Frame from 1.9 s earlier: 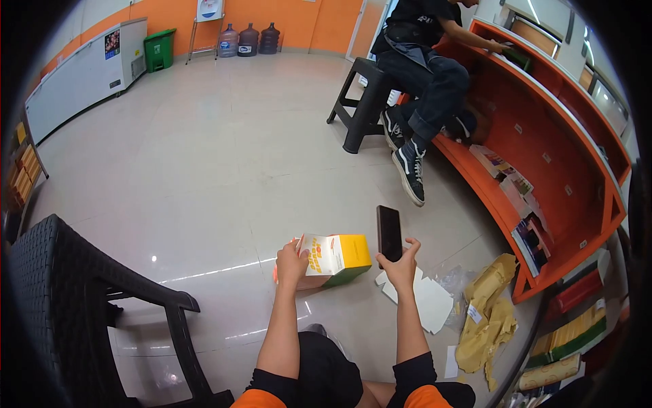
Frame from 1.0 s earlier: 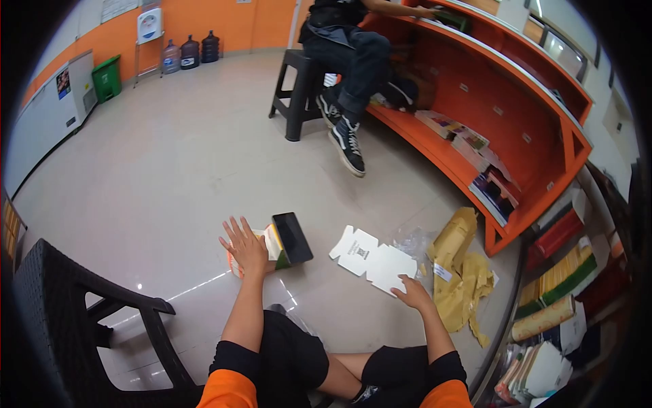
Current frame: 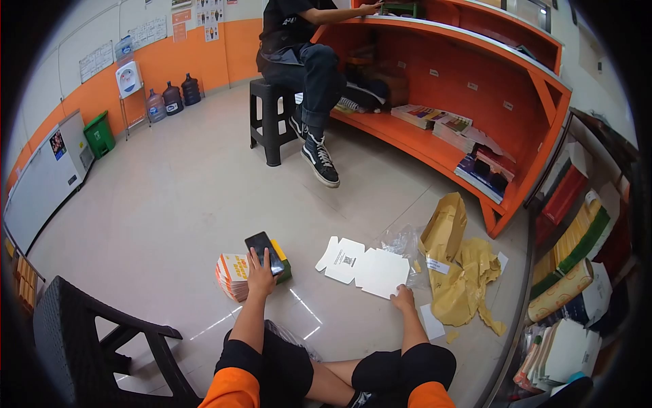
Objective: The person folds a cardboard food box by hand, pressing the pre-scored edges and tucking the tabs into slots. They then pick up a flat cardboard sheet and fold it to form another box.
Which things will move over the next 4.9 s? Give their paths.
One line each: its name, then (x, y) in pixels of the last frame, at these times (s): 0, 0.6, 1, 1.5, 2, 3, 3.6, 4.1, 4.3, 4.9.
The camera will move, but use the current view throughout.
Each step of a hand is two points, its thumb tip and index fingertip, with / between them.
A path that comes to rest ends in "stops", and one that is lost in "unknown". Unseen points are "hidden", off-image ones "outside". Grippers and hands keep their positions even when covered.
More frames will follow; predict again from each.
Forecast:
bunch of flat white cardboard box blanks: (364, 267) (364, 266) (365, 267) (365, 267) (367, 267) (369, 258) (435, 297) (416, 380) (399, 381) (409, 391)
left hand: (282, 275)/(265, 248) (288, 274)/(260, 252) (286, 256)/(265, 242) (320, 273)/(321, 256) (326, 268)/(318, 258) (327, 271)/(317, 258) (376, 291)/(379, 281) (358, 379)/(362, 365) (348, 377)/(350, 365) (373, 403)/(374, 395)
right hand: (391, 296)/(399, 287) (393, 297)/(403, 293) (390, 296)/(405, 289) (398, 288)/(402, 287) (398, 287)/(403, 285) (401, 270)/(405, 260) (478, 325)/(491, 309) (455, 406)/(475, 385) (444, 401)/(452, 388) (436, 395)/(457, 381)

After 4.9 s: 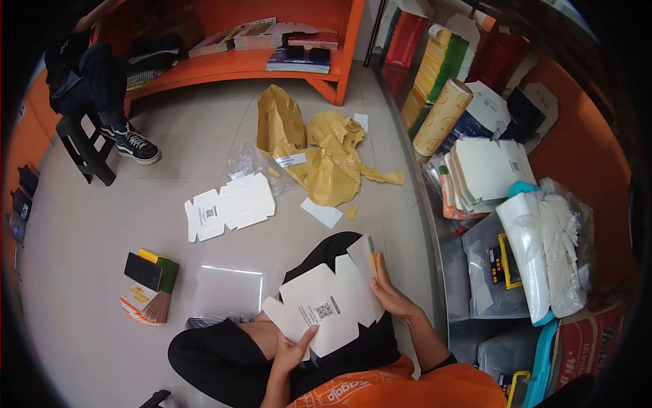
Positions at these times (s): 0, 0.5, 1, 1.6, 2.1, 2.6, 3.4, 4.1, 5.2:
bunch of flat white cardboard box blanks: (331, 298) (354, 279) (357, 281) (353, 279) (363, 273) (360, 281) (341, 286) (330, 293) (329, 310)
left hand: (315, 327)/(311, 318) (339, 313)/(333, 306) (331, 311)/(325, 302) (345, 303)/(335, 292) (327, 301)/(319, 285) (307, 296)/(288, 274) (289, 307)/(290, 301) (278, 318)/(272, 309) (279, 310)/(275, 301)
right hand: (369, 280)/(381, 254) (406, 272)/(413, 253) (409, 282)/(406, 266) (384, 293)/(392, 263) (383, 291)/(386, 281) (375, 298)/(374, 289) (405, 287)/(396, 275) (400, 278)/(411, 245) (382, 290)/(382, 274)

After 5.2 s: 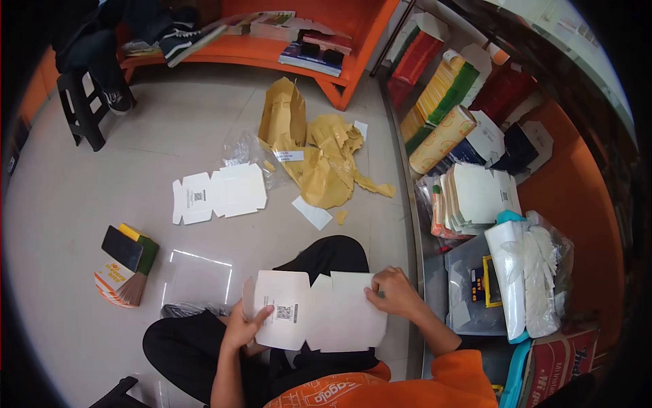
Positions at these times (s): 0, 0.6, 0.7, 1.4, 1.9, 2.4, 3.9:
bunch of flat white cardboard box blanks: (318, 311) (321, 303) (322, 299) (322, 307) (330, 307) (339, 302) (355, 300)
left hand: (267, 306)/(263, 297) (277, 303)/(270, 294) (278, 299)/(271, 291) (280, 307)/(276, 299) (291, 309)/(288, 302) (306, 307)/(304, 301) (296, 283)/(296, 291)
right hand: (371, 297)/(372, 281) (357, 284)/(355, 272) (360, 276)/(357, 268) (356, 315)/(355, 295) (343, 289)/(345, 275) (342, 299)/(346, 282) unknown

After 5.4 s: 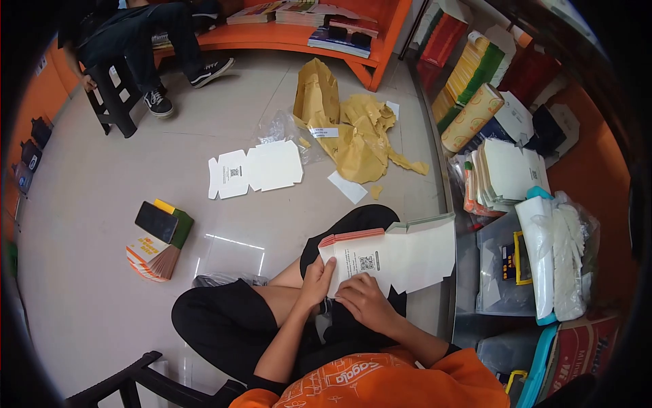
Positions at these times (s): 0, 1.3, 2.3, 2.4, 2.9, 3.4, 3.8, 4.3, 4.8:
bunch of flat white cardboard box blanks: (387, 259) (380, 245) (376, 243) (376, 242) (360, 235) (356, 237) (350, 229) (335, 238) (333, 238)
left hand: (331, 257)/(335, 253) (330, 256)/(332, 250) (332, 265)/(326, 251) (331, 268)/(328, 254) (311, 265)/(308, 251) (305, 274)/(298, 253) (303, 273)/(295, 252) (278, 281)/(269, 262) (279, 282)/(271, 263)
right hand: (340, 305)/(341, 296) (363, 272)/(376, 241) (386, 287)/(387, 274) (385, 282)/(389, 266) (393, 289)/(392, 255) (387, 263)/(391, 246) (388, 241)/(403, 211) (400, 263)/(398, 252) (390, 251)/(412, 227)

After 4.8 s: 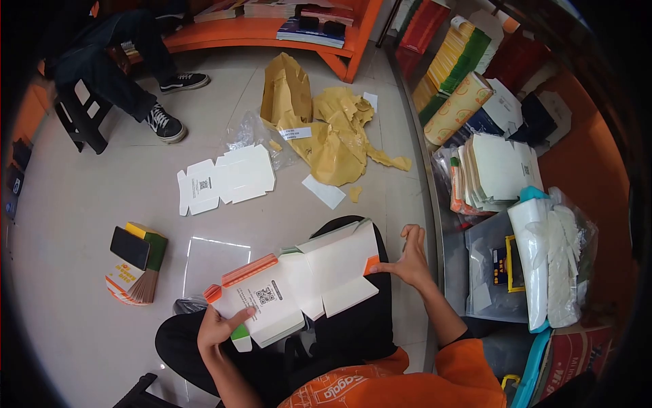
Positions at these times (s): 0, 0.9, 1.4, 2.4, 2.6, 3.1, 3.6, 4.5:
bunch of flat white cardboard box blanks: (297, 283) (239, 280) (192, 183) (139, 188) stops
printed orange, green and yellow cardboard food box: hidden hidden hidden (179, 203) (182, 221) (179, 223) (177, 215) (165, 211)
left hand: (254, 312)/(244, 291) (204, 269)/(198, 254) (160, 217)/(161, 218) (193, 215)/(191, 209) (189, 217)/(182, 206) (151, 212)/(161, 211) (173, 215)/(177, 209) (175, 216)/(175, 211)
right hand: (370, 269)/(394, 239) (346, 220)/(360, 218) (261, 162)/(264, 164) (209, 161)/(208, 160) (186, 186)/(183, 170) (182, 223)/(179, 216) (182, 200)/(183, 198) (178, 209)/(178, 204)

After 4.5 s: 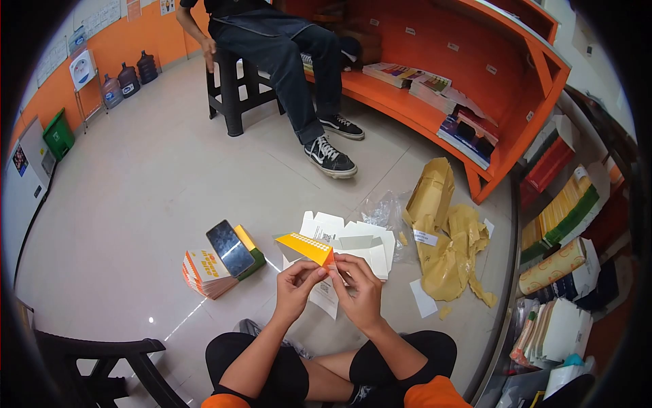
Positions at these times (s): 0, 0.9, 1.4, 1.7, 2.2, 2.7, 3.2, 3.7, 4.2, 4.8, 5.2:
printed orange, green and yellow cardboard food box: (316, 263) (313, 262) (341, 282) (343, 252) (320, 233) (301, 236) (284, 238) (277, 252) (294, 266) (290, 281) (291, 281)
left hand: (322, 272)/(323, 266) (309, 264)/(306, 259) (307, 304)/(306, 299) (324, 294)/(316, 291) (332, 282)/(331, 271) (332, 276)/(335, 270) (329, 275)/(327, 268) (319, 278)/(325, 270) (306, 258)/(305, 258) (321, 283)/(314, 261) (316, 283)/(311, 261)
right hand: (334, 272)/(336, 267) (330, 280)/(324, 268) (383, 252)/(370, 262) (367, 267)/(369, 268) (348, 266)/(355, 252) (340, 268)/(349, 258) (338, 268)/(340, 266) (326, 285)/(334, 280) (326, 285)/(332, 272) (335, 271)/(338, 268) (336, 271)/(339, 269)

